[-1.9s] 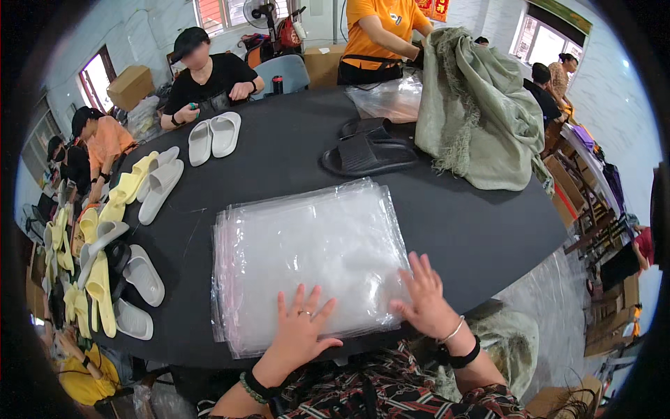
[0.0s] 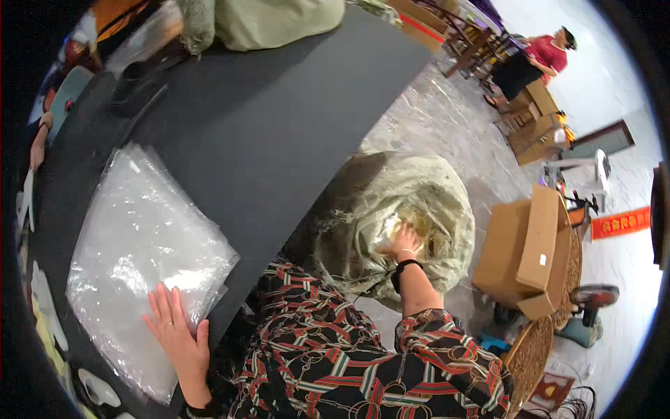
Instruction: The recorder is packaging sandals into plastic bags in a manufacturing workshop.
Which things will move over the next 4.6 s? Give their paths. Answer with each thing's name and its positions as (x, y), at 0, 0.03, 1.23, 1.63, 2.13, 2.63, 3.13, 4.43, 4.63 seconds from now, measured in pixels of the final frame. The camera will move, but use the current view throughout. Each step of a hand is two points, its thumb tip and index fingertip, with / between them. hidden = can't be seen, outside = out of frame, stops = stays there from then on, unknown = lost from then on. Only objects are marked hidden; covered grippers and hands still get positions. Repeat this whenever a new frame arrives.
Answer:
pair of yellow slide sandals: (406, 225) (403, 225) (345, 123) (91, 273) (117, 310) (117, 310) (117, 310) (125, 301) (133, 286)
clear plastic bag: (403, 223) (399, 223) (323, 122) (86, 299) (118, 328) (146, 297) (146, 290) (140, 301) (147, 292)
left hand: (206, 318)/(174, 291) (204, 320)/(172, 293) (230, 314)/(196, 292) (231, 322)/(207, 306) (215, 355)/(202, 347) (137, 400)/(135, 395) (116, 367)/(114, 361) (103, 372)/(96, 343) (141, 341)/(131, 314)
right hand: (384, 252)/(407, 223) (380, 250)/(403, 222) (449, 178)/(453, 103) (132, 310)/(73, 293) (164, 320)/(121, 320) (199, 229)/(196, 205) (214, 223)/(196, 203) (218, 231)/(203, 213) (217, 229)/(198, 214)

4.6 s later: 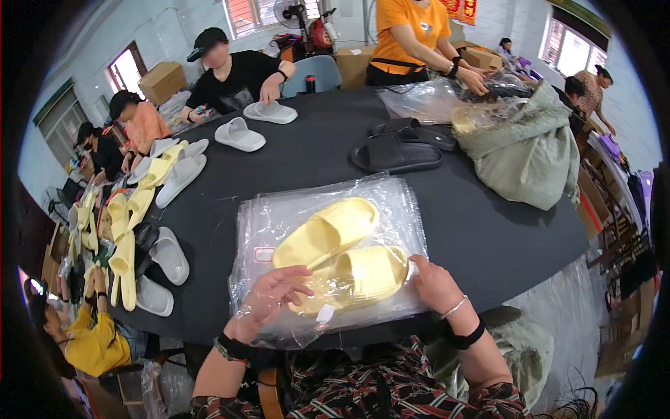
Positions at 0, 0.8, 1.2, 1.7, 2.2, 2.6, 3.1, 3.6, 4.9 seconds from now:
pair of yellow slide sandals: (340, 258) (346, 253) (318, 242) (328, 255) (259, 263) (153, 245) (363, 237) (288, 215) (215, 268)
clear plastic bag: (327, 267) (333, 260) (329, 256) (336, 254) (330, 256) (336, 253) stops
left hand: (292, 288)/(301, 266) (341, 261)/(340, 252) (308, 250)/(309, 246) (316, 259)/(320, 253) (249, 266)/(254, 256) (149, 246)/(152, 231) (363, 235)/(359, 233) (293, 204)/(286, 206) (209, 263)/(206, 264)
right hand: (418, 278)/(414, 259) (422, 278)/(414, 253) (427, 294)/(425, 264) (392, 310)/(386, 248) (393, 311)/(386, 247) (369, 330)/(358, 276) (358, 335)/(348, 294) (377, 320)/(374, 265) (384, 284)/(386, 251)

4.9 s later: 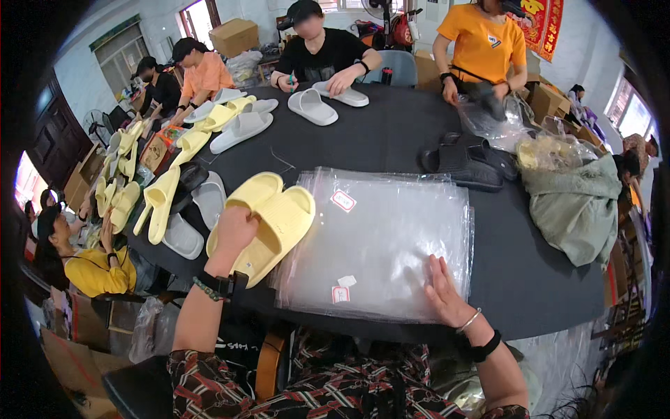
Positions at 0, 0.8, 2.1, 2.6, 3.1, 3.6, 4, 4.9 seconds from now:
pair of yellow slide sandals: (262, 225) (334, 203) (201, 157) stops
pair of yellow slide sandals: hidden hidden hidden hidden hidden (469, 402) (464, 407) outside
clear plastic bag: hidden hidden hidden hidden hidden (472, 402) (461, 407) outside
left hand: (255, 219)/(251, 218) (336, 193)/(334, 194) (379, 315)/(383, 274) (384, 320)/(390, 281) (394, 326)/(407, 294) (386, 315)/(394, 283) (383, 311)/(390, 279) (381, 308)/(391, 276)
right hand: (425, 289)/(433, 257) (413, 309)/(422, 271) (417, 299)/(427, 261) (419, 312)/(427, 277) (444, 309)/(452, 273) (487, 401)/(483, 405) (452, 397)/(456, 410) outside

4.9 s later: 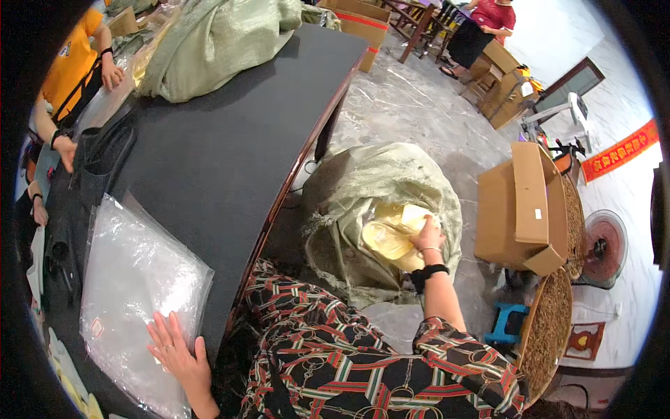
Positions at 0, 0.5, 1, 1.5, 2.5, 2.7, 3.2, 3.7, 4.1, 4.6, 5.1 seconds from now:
pair of yellow slide sandals: (400, 233) (428, 150) (111, 279) (136, 326) (129, 338) (124, 338) (106, 369) (119, 382) (133, 388) (121, 397) (121, 397)
clear plastic bag: (400, 230) (422, 151) (111, 275) (131, 328) (129, 346) (125, 345) (110, 376) (121, 386) (133, 392) (128, 397) (128, 397)
left hand: (199, 335)/(170, 313) (202, 333)/(173, 312) (219, 337)/(197, 328) (217, 343)/(193, 332) (219, 350)/(196, 332) (217, 348)/(195, 331) (217, 353)/(203, 331) (213, 346)/(192, 317) (220, 345)/(211, 314) (223, 345)/(212, 308) (126, 390)/(120, 376)
right hand: (411, 238)/(427, 216) (462, 150)/(465, 111) (127, 260)/(78, 207) (160, 263)/(144, 231) (192, 277)/(165, 270) (161, 260)/(158, 259) (108, 307)/(98, 306) (143, 319)/(127, 304) (185, 336)/(176, 325) (179, 311)/(147, 295) (182, 364)/(161, 320)

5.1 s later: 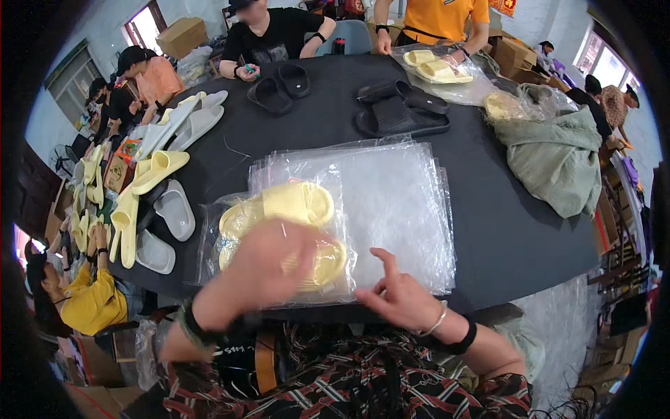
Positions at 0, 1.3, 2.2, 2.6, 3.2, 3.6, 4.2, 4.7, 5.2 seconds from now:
pair of yellow slide sandals: (285, 236) (373, 215) (346, 215) stops
clear plastic bag: (277, 239) (367, 225) (342, 223) (342, 223) (345, 219) (350, 221) (340, 225) (348, 219) (348, 223)
left hand: (308, 249)/(324, 239) (433, 140)/(432, 127) (294, 249)/(294, 236) (274, 271)/(287, 273) (311, 230)/(321, 179) (338, 211)/(344, 200) (300, 173)/(316, 161) (290, 169)/(301, 174) (271, 166)/(290, 170)
right hand: (358, 295)/(377, 255) (429, 289)/(435, 261) (399, 283)/(410, 234) (400, 283)/(414, 229) (394, 282)/(411, 228) unknown

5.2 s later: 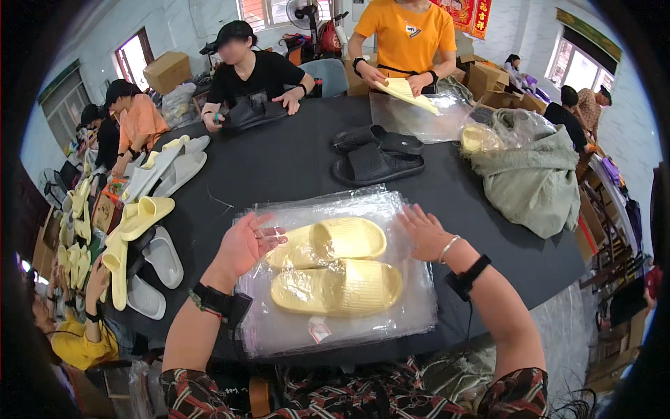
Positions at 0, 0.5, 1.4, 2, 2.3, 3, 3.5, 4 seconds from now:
pair of yellow slide sandals: (333, 267) (333, 267) (334, 267) (246, 280) (150, 236) (338, 224) (329, 248) (313, 297)
left hand: (255, 218)/(273, 221) (268, 264)/(278, 268) (319, 278)/(327, 253) (235, 281)/(244, 265) (149, 232)/(142, 226) (338, 218)/(326, 218) (332, 245)/(321, 242) (324, 300)/(310, 294)
right hand: (411, 256)/(401, 216) (401, 339)/(413, 285) (399, 338)/(408, 288) (397, 339)/(407, 289) (386, 351)/(387, 294) (372, 357)/(378, 306) (424, 307)/(416, 273) (383, 347)/(391, 301)

